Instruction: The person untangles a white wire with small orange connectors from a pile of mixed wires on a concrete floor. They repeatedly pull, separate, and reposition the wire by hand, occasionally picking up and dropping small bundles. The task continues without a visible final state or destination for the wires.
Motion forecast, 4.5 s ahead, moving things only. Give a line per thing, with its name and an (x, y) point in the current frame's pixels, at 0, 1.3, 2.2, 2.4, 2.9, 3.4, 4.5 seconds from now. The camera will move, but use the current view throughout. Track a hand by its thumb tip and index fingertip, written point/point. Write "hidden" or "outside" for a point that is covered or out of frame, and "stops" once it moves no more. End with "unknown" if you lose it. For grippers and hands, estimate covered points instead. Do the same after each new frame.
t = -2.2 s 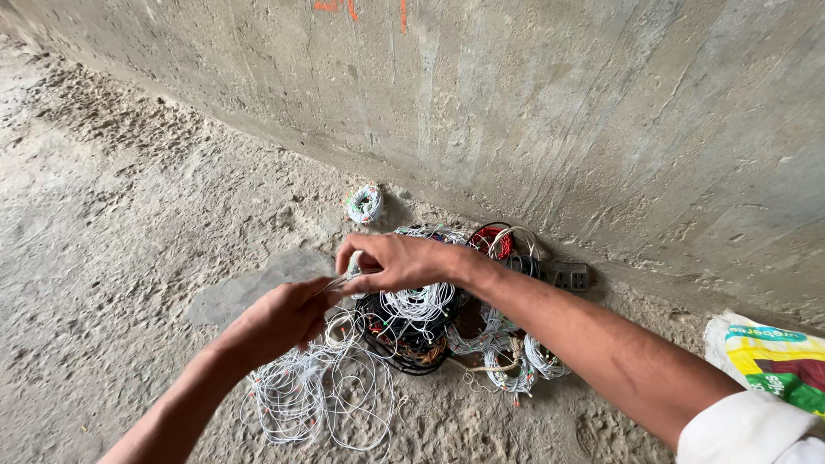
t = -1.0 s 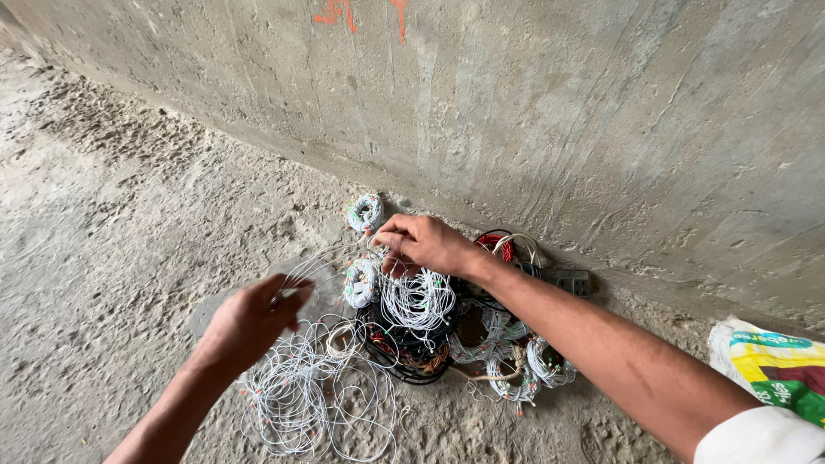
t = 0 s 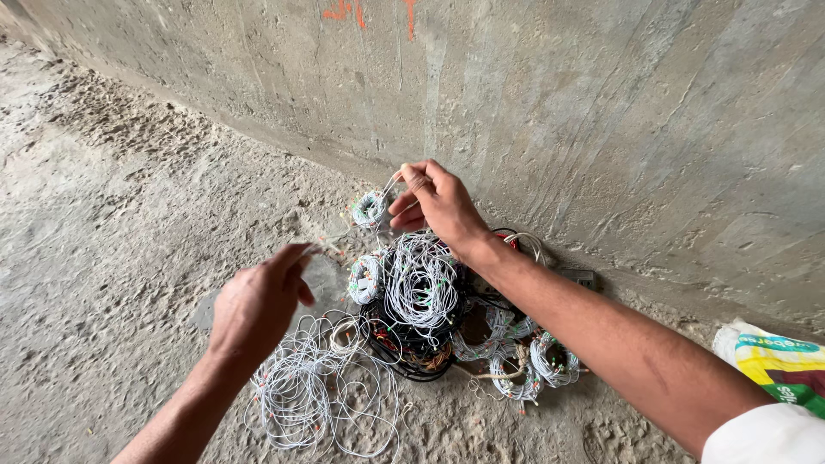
tangled white wire with orange connectors: (418, 273) (410, 294) (412, 300) (411, 293) (409, 300) (410, 282) (407, 303)
left hand: (295, 263)/(307, 252) (285, 230)/(310, 207) (333, 290)/(345, 299) (325, 264)/(350, 287) (293, 215)/(359, 257) (304, 259)/(323, 252) (239, 218)/(260, 234)
right hand: (409, 173)/(397, 182) (371, 257)/(344, 261) (376, 270)/(374, 284) (370, 260)/(361, 255) (369, 275)/(365, 265) (389, 206)/(367, 217) (351, 215)/(330, 235)

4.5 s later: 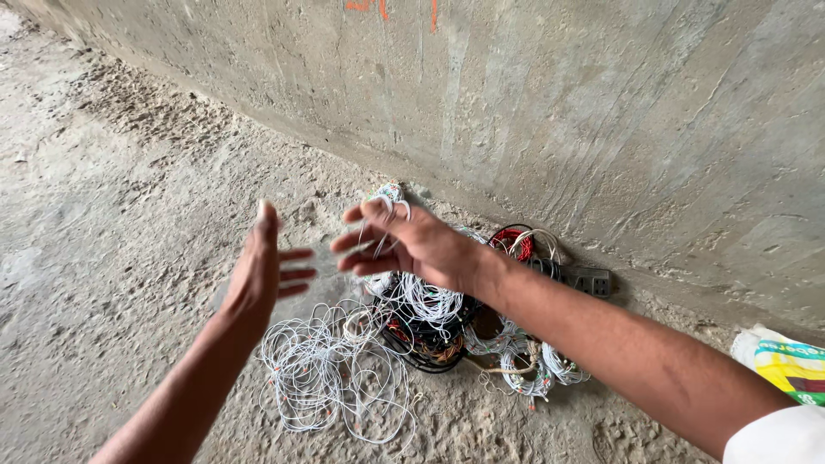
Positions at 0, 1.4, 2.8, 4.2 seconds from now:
left hand: (257, 203)/(277, 220) (363, 252)/(349, 250) (359, 266)/(359, 215) (363, 262)/(380, 269)
right hand: (369, 203)/(347, 223) (364, 251)/(368, 245) (384, 248)/(379, 246) (384, 246)/(383, 250)

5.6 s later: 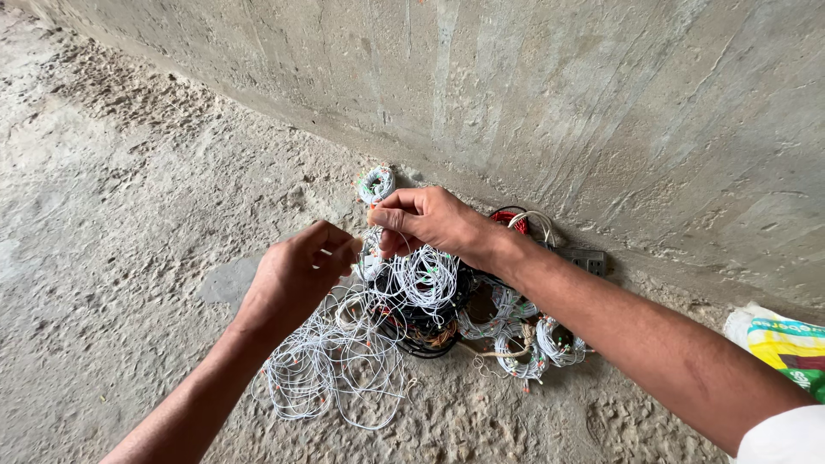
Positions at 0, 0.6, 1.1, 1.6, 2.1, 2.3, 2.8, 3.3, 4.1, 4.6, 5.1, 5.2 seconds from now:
tangled white wire with orange connectors: (415, 276) (413, 279) (414, 282) (413, 287) (412, 282) (410, 285) (399, 283) (401, 284) (402, 282) (400, 289) (395, 281) (395, 281)
left hand: (349, 245)/(348, 251) (358, 262)/(362, 264) (340, 245)/(352, 253) (339, 240)/(347, 251) (323, 239)/(330, 243) (341, 246)/(346, 250) (349, 240)/(356, 242) (354, 244)/(360, 246) (355, 240)/(365, 244) (358, 248)/(368, 224) (363, 249)/(372, 244) (362, 251)/(371, 245)
right hand: (377, 214)/(373, 227) (373, 232)/(368, 233) (375, 241)/(371, 243) (374, 254)/(373, 264) (376, 236)/(363, 241) (368, 248)/(358, 245) (377, 248)/(373, 242) (387, 258)/(379, 242) (390, 248)/(386, 228) (396, 255)/(387, 241) (389, 264)/(393, 238) (387, 267)/(390, 238)

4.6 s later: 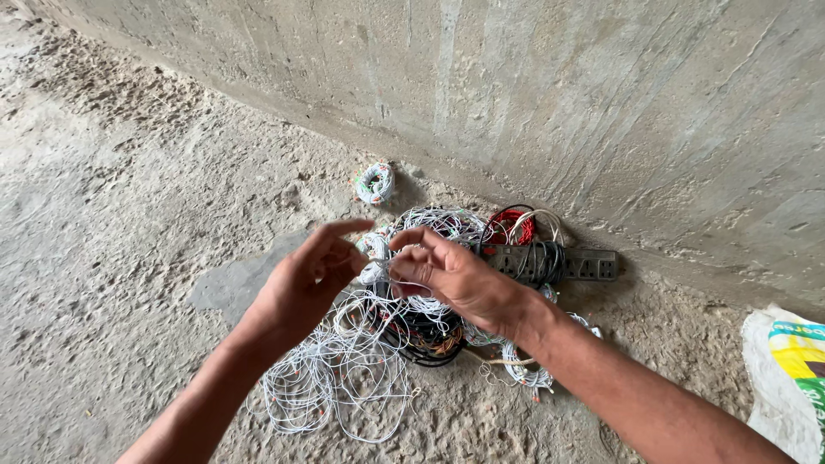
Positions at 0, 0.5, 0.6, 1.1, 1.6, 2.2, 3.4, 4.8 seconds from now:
tangled white wire with orange connectors: (405, 303) (399, 294) (400, 295) (408, 288) (396, 304) (396, 282) (406, 296) (416, 295)
left hand: (358, 259)/(368, 231) (364, 261)/(374, 253) (362, 262)/(372, 254) (371, 269)/(366, 253) (367, 264)/(369, 251) (357, 247)/(361, 223) (367, 253)/(370, 229) (369, 265)/(374, 260)
right hand: (401, 267)/(390, 250) (393, 276)/(396, 248) (391, 279)/(394, 248) (401, 253)/(407, 226) (392, 279)/(382, 248) (412, 249)/(403, 250) (408, 259)/(393, 260) (404, 243)/(400, 252)

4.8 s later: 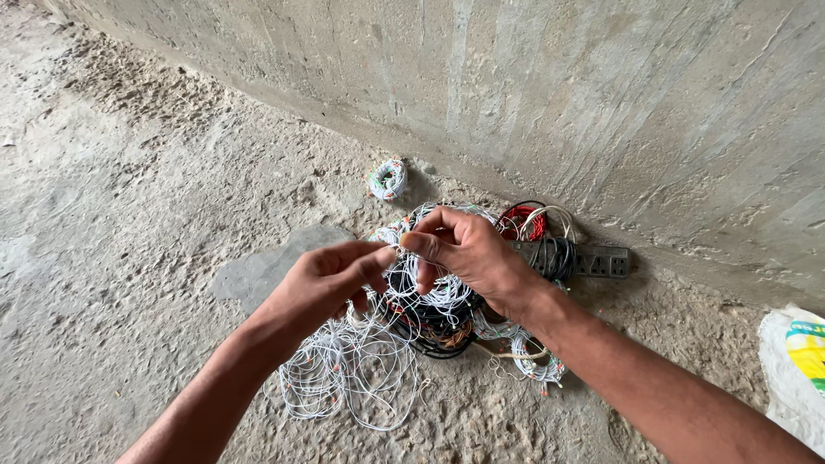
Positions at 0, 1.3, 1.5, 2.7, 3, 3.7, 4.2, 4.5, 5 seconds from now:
tangled white wire with orange connectors: (425, 289) (407, 291) (412, 288) (416, 289) (416, 292) (420, 283) (426, 286) stops
left hand: (379, 258)/(385, 255) (375, 257)/(383, 255) (378, 264)/(380, 241) (369, 252)/(379, 258) (373, 256)/(384, 263) (360, 246)/(366, 255) (376, 243)/(382, 249) (384, 250)/(392, 261) (383, 254)/(391, 264)
right hand: (413, 236)/(409, 246) (411, 270)/(395, 273) (423, 263)/(406, 264) (408, 260)/(406, 251) (401, 262)/(401, 237) (400, 249)/(405, 241) (416, 236)/(411, 244) (418, 236)/(407, 244) (417, 256)/(400, 252)

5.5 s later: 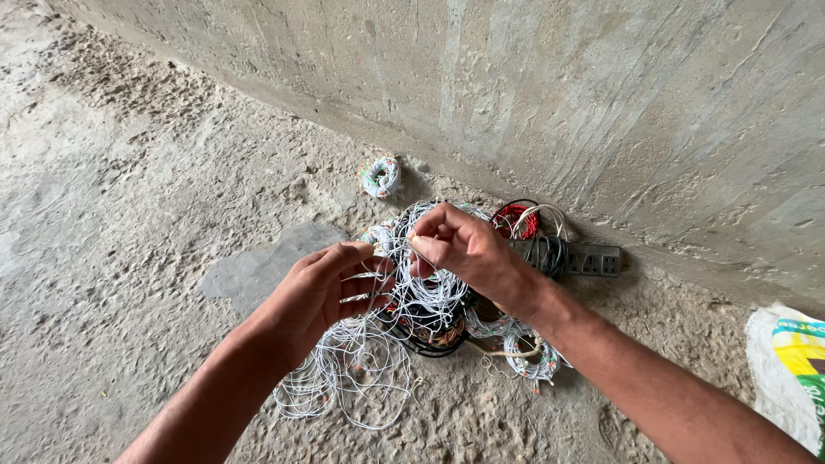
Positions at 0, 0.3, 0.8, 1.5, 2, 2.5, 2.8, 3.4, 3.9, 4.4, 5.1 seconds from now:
tangled white wire with orange connectors: (423, 284) (422, 287) (424, 293) (429, 304) (425, 288) (426, 288) (426, 285) (427, 285) (427, 278) (428, 282) (419, 293)
left hand: (367, 242)/(382, 255) (392, 255)/(395, 266) (385, 255)/(399, 270) (394, 253)/(406, 266) (397, 251)/(399, 257) (407, 259)/(403, 272) (409, 257)/(403, 271) (418, 253)/(412, 266) (392, 237)/(399, 249) (406, 251)/(406, 262) (390, 243)/(394, 257)
right hand: (418, 246)/(414, 248) (411, 250)/(410, 250) (411, 257)/(414, 257) (417, 268)/(422, 257) (421, 252)/(416, 241) (422, 256)/(416, 248) (422, 249)/(414, 238) (428, 243)/(420, 223) (425, 249)/(421, 229) (429, 246)/(421, 232) (416, 260)/(413, 239)

